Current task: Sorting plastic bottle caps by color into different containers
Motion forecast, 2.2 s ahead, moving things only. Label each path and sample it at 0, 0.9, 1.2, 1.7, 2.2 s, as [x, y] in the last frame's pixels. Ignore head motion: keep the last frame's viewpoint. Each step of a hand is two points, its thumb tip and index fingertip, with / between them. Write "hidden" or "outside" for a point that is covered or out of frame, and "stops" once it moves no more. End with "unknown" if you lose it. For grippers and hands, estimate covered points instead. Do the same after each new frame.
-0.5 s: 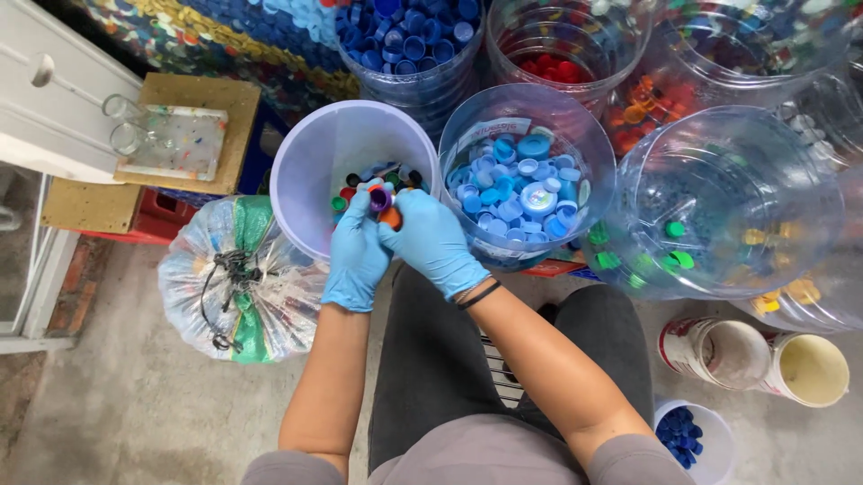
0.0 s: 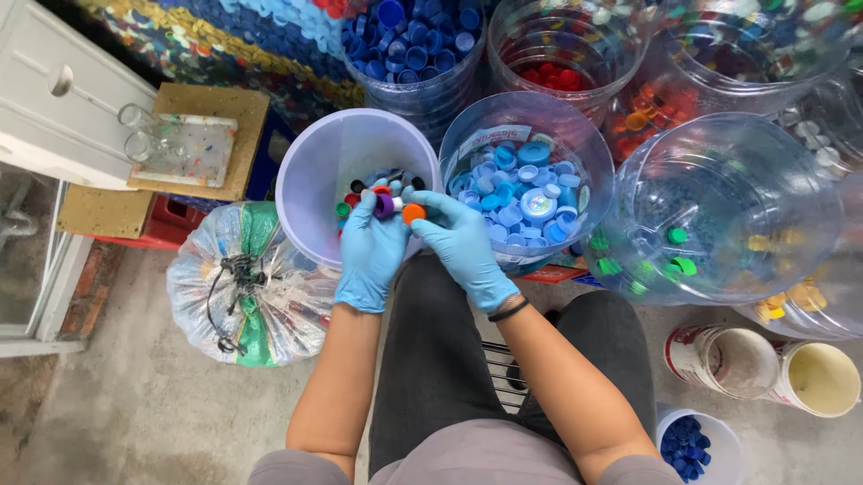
red bottle cap: hidden [378, 199] [386, 200] [394, 211] [532, 58]
handful of purple and white bottle caps: [386, 205] [378, 213] [382, 212] [381, 227] [365, 198]
left hand: [369, 192]/[386, 182] [370, 195]/[389, 178] [372, 191]/[392, 179] [377, 203]/[389, 194] [367, 165]/[375, 176]
right hand: [407, 219]/[410, 187] [747, 75]/[754, 70] [566, 112]/[561, 83] [399, 225]/[388, 200] [524, 63]/[532, 53]

